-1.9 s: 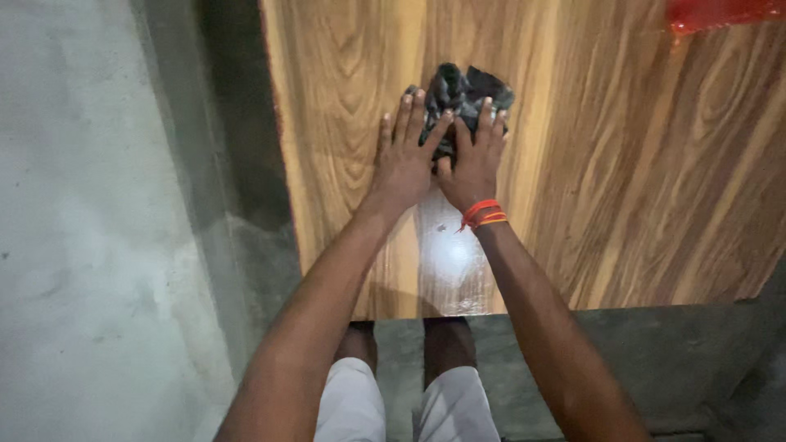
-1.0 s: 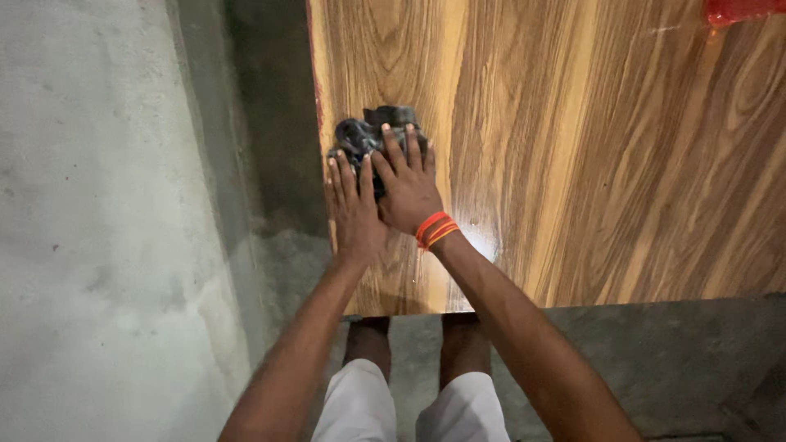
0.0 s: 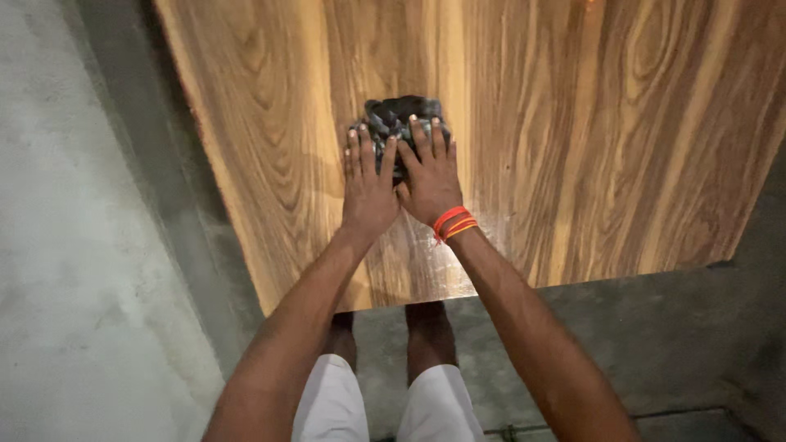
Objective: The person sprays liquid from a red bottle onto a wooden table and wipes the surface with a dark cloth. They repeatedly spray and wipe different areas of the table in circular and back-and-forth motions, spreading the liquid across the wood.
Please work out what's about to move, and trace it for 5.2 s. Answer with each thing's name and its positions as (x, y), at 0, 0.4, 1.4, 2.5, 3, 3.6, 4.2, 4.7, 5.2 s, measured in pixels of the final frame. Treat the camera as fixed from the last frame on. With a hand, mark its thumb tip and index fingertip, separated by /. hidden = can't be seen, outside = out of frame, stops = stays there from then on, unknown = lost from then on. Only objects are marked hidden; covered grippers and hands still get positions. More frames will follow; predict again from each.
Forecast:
dark checkered cloth: (400, 135) (479, 113) (477, 191) (468, 174) (389, 174) (337, 131) (315, 154) (422, 105) (503, 146)
left hand: (399, 184)/(390, 135) (465, 162)/(475, 108) (457, 229)/(473, 185) (444, 221)/(464, 175) (357, 209)/(377, 170) (310, 174)/(326, 129) (319, 203)/(308, 155) (410, 157)/(413, 104) (477, 177)/(502, 141)
right hand: (400, 186)/(398, 139) (468, 162)/(479, 116) (471, 227)/(479, 190) (455, 214)/(469, 183) (368, 208)/(389, 180) (335, 174)/(346, 138) (320, 197)/(323, 164) (417, 154)/(427, 116) (483, 187)/(503, 159)

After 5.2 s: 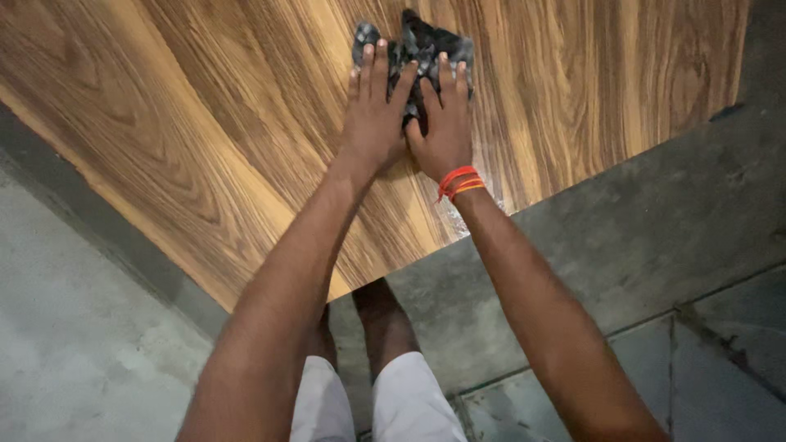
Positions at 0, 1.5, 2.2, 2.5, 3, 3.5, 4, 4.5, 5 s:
dark checkered cloth: (416, 66) (322, 194) (405, 76) (375, 149) (374, 144) (385, 129) (429, 198) (512, 158) (427, 215)
left hand: (405, 113)/(412, 60) (306, 230)/(312, 191) (380, 119)/(397, 70) (355, 186)/(366, 145) (352, 178)/(370, 138) (364, 177)/(376, 131) (415, 240)/(425, 195) (485, 201)/(508, 159) (393, 246)/(422, 215)
right hand: (413, 122)/(422, 82) (318, 234)/(329, 202) (399, 131)/(412, 95) (370, 194)/(382, 162) (370, 185)/(384, 153) (384, 178)/(391, 145) (421, 236)/(432, 208) (500, 198)/(512, 173) (414, 252)/(430, 228)

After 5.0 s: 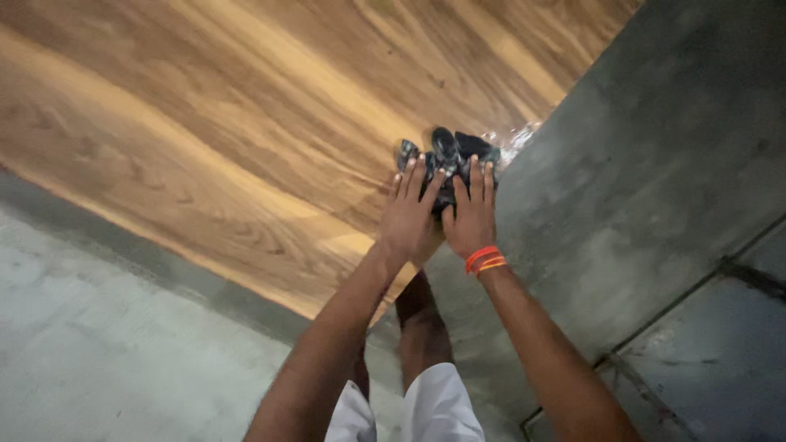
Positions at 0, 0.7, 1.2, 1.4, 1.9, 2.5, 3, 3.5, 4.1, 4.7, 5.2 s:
dark checkered cloth: (447, 166) (374, 241) (373, 123) (369, 64) (370, 65) (321, 183) (342, 105) (353, 113) (445, 160) (354, 97) (246, 57)
left hand: (431, 210)/(441, 168) (363, 280)/(366, 240) (364, 165)/(367, 121) (358, 106)/(359, 55) (361, 109)/(359, 59) (301, 221)/(308, 177) (318, 142)/(334, 102) (345, 160)/(347, 112) (418, 184)/(439, 155) (316, 137)/(341, 87) (212, 115)/(228, 54)
right hand: (452, 206)/(457, 177) (376, 276)/(383, 247) (378, 167)/(387, 133) (376, 110)/(382, 71) (376, 115)/(383, 78) (318, 222)/(334, 195) (339, 149)/(354, 121) (359, 162)/(365, 128) (429, 200)/(446, 178) (334, 139)/(356, 113) (240, 106)/(250, 73)

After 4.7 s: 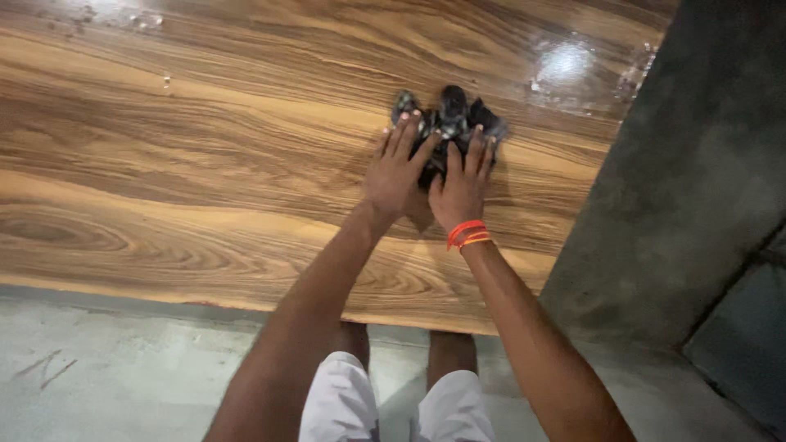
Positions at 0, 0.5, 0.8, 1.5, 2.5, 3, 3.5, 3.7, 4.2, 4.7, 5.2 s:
dark checkered cloth: (448, 133) (349, 143) (370, 149) (536, 137) (405, 150) (361, 172) (460, 162) (504, 165) (529, 194) (450, 180) (349, 157)
left hand: (430, 184)/(437, 131) (339, 202)/(337, 149) (375, 206)/(358, 151) (518, 183)/(549, 137) (380, 201)/(396, 158) (341, 234)/(358, 185) (450, 226)/(466, 169) (476, 216)/(513, 172) (489, 229)/(534, 200) (410, 221)/(442, 188) (327, 219)/(338, 171)
right hand: (440, 176)/(452, 144) (359, 186)/(357, 154) (390, 187)/(377, 165) (541, 183)/(541, 150) (397, 191)/(408, 164) (378, 210)/(376, 189) (469, 199)/(474, 177) (509, 202)/(515, 183) (516, 231)/(530, 211) (441, 217)/(453, 197) (358, 198)/(363, 179)

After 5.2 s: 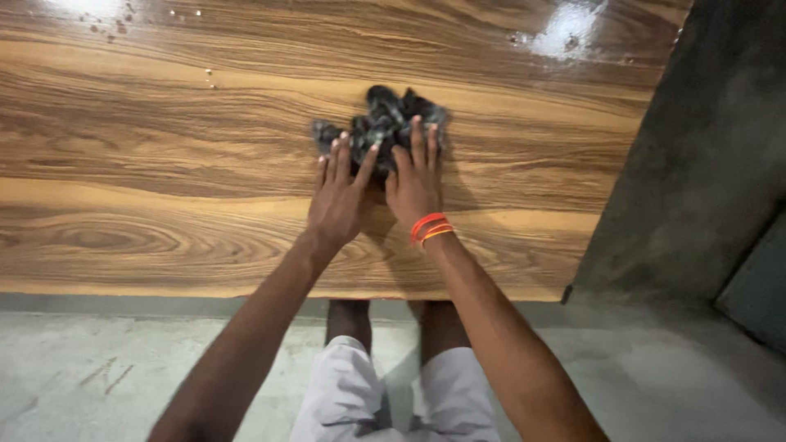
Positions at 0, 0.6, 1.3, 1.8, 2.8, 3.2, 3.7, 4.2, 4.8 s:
dark checkered cloth: (382, 130) (450, 141) (577, 136) (554, 183) (384, 157) (415, 159) (535, 163) (554, 208) (438, 191)
left hand: (366, 195)/(374, 144) (453, 198)/(454, 141) (561, 189)/(585, 135) (523, 224)/(553, 186) (365, 211)/(363, 168) (397, 208)/(386, 166) (504, 202)/(517, 168) (515, 242)/(532, 216) (385, 221)/(413, 197)
right hand: (394, 172)/(397, 151) (459, 180)/(464, 160) (569, 174)/(581, 159) (535, 217)/(551, 203) (395, 196)/(399, 176) (428, 194)/(432, 173) (539, 198)/(550, 180) (537, 240)/(557, 225) (422, 223)/(449, 210)

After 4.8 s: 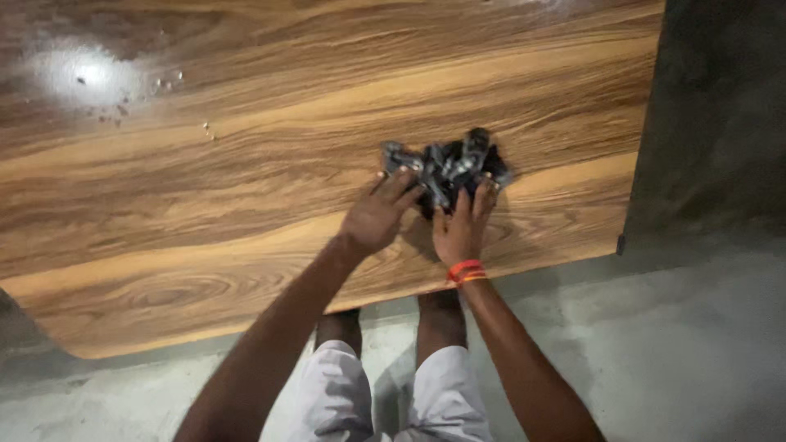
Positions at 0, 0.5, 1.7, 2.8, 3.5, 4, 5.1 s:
dark checkered cloth: (446, 172) (408, 199) (584, 173) (412, 207) (580, 186) (570, 208) (556, 224)
left hand: (400, 215)/(421, 185) (370, 254)/(389, 218) (541, 208)/(577, 176) (394, 257)/(387, 214) (552, 214)/(578, 175) (547, 242)/(567, 218) (533, 248)/(559, 231)
right hand: (438, 208)/(462, 187) (419, 234)/(424, 221) (569, 207)/(584, 196) (424, 242)/(429, 227) (568, 216)/(580, 210) (549, 240)/(564, 232) (534, 251)/(549, 246)

